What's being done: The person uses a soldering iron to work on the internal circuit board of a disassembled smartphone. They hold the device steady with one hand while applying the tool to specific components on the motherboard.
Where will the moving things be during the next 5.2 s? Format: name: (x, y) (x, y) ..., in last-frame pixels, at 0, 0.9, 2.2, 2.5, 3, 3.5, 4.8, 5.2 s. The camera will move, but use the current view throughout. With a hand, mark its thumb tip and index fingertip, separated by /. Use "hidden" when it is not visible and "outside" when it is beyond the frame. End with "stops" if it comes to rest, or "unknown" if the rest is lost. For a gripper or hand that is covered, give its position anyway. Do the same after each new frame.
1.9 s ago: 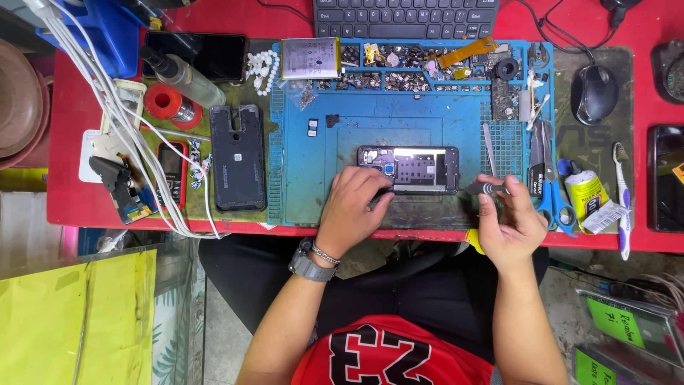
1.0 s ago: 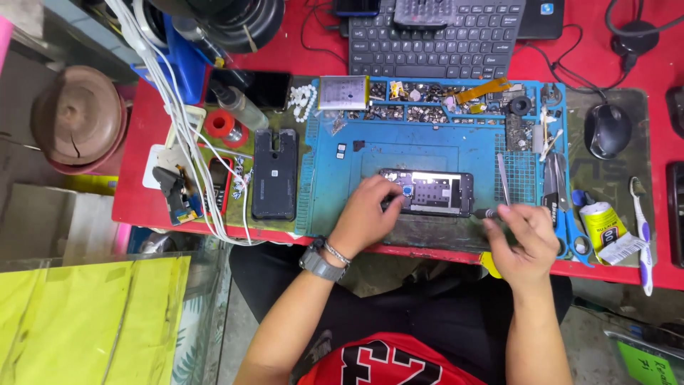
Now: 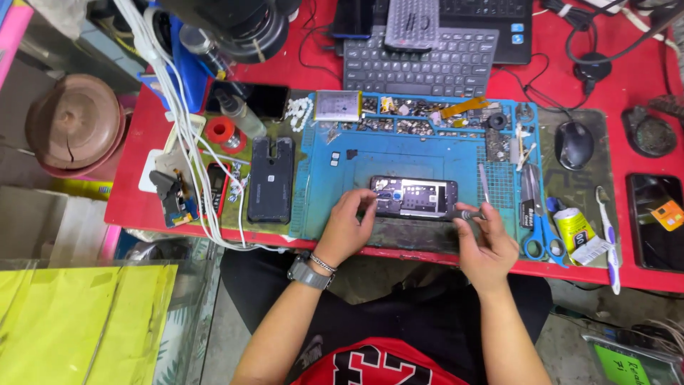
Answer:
small dark precision screwdriver: (463, 215) (395, 208) (418, 203) (410, 205) (408, 209) (408, 209) (411, 208) (414, 197)
left hand: (373, 206)/(376, 196) (381, 214)/(386, 205) (388, 220)/(387, 204) (385, 214)/(385, 203) (377, 160)/(372, 158) (372, 159)/(366, 158) (367, 148)/(371, 152) (382, 208)/(387, 198)
right hand: (456, 221)/(481, 202) (394, 217)/(407, 195) (417, 211)/(428, 189) (413, 209)/(417, 196) (404, 216)/(403, 205) (400, 213)/(401, 199) (402, 211)/(403, 198) (418, 207)/(437, 180)

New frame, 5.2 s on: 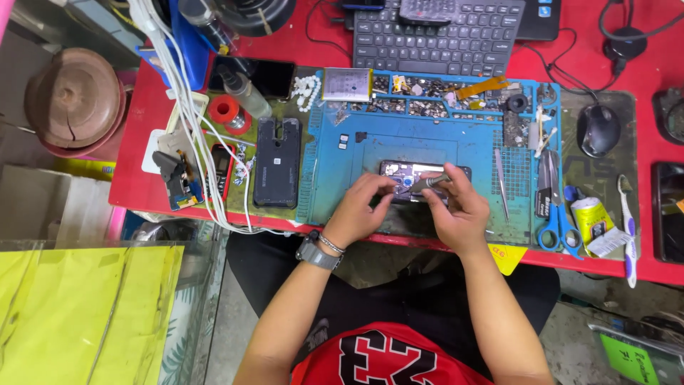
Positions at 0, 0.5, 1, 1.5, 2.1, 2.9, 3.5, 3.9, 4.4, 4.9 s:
small dark precision screwdriver: (425, 184) (407, 191) (411, 190) (411, 190) (395, 194) (410, 196) (405, 190) (401, 186) (393, 189) (392, 189)
left hand: (392, 195)/(397, 184) (392, 198)/(399, 185) (393, 199)/(400, 185) (389, 200)/(402, 184) (381, 192)/(398, 179) (386, 143)/(385, 147) (380, 187)/(383, 179) (385, 198)/(387, 180) (387, 201)/(391, 180) (373, 202)/(390, 179)
right hand: (429, 194)/(451, 167) (409, 196)/(424, 173) (412, 197)/(424, 173) (413, 195)/(420, 172) (404, 200)/(405, 187) (406, 202)/(402, 188) (404, 194)/(401, 178) (403, 192)/(413, 168) (395, 194)/(397, 174) (394, 194)/(391, 174)

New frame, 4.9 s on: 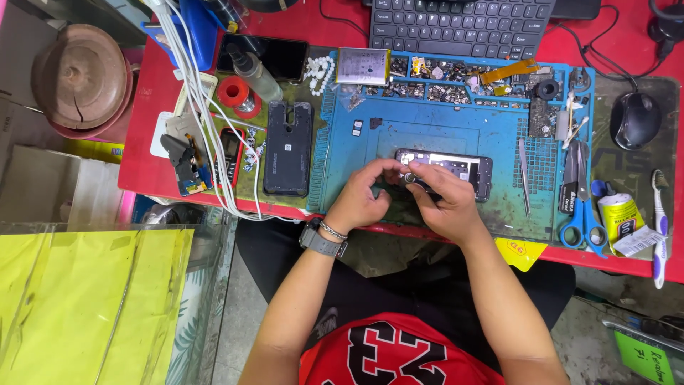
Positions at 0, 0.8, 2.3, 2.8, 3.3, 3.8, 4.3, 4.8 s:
small dark precision screwdriver: (407, 179) (404, 178) (440, 156) (409, 161) (403, 165) (427, 139) (422, 139) (407, 143)
left hand: (386, 192)/(405, 167) (383, 159)/(390, 153) (388, 165)/(390, 154) (391, 173)/(400, 157) (393, 174)/(399, 158) (399, 175)/(396, 149) stops
right hand: (409, 184)/(408, 163) (400, 189)/(390, 181) (436, 165)/(459, 134) (410, 166)/(419, 139) (404, 170)/(406, 147) (427, 146)/(444, 118) (423, 145)/(441, 116) (405, 143)/(400, 128)

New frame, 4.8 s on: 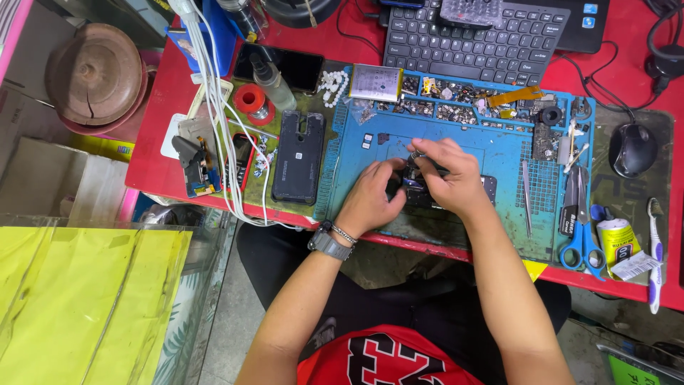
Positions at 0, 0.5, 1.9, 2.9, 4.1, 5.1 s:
small dark precision screwdriver: (417, 157) (426, 154) (442, 147) (443, 151) (450, 162) (451, 148)
left hand: (403, 189)/(406, 164) (391, 167)/(395, 158) (414, 168)/(411, 163) (389, 150)/(394, 138) (401, 146)/(397, 150) (423, 171)/(432, 155)
right hand: (414, 158)/(411, 142) (422, 155)/(427, 136) (434, 154)/(450, 124) (441, 156)/(445, 132) (435, 162)/(436, 142) (448, 153)/(465, 122)

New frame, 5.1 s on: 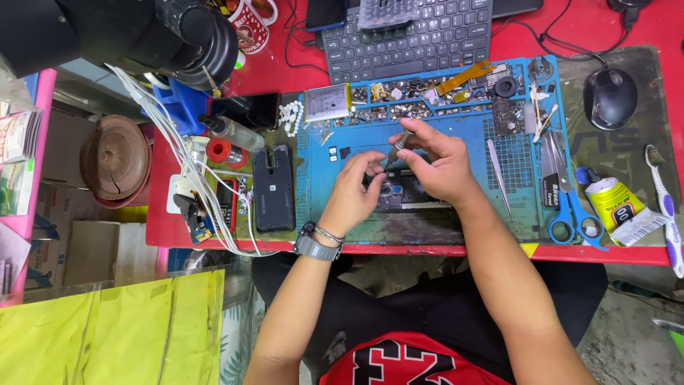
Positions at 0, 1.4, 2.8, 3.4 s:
small dark precision screwdriver: (397, 149) (402, 148) (402, 162) (411, 163)
left hand: (382, 175)/(384, 158) (391, 171)/(393, 153) (354, 154)/(361, 145) (371, 158)/(367, 161)
right hand: (397, 153)/(401, 121) (398, 154)/(399, 128) (398, 163)/(386, 155) (399, 165)/(391, 148)

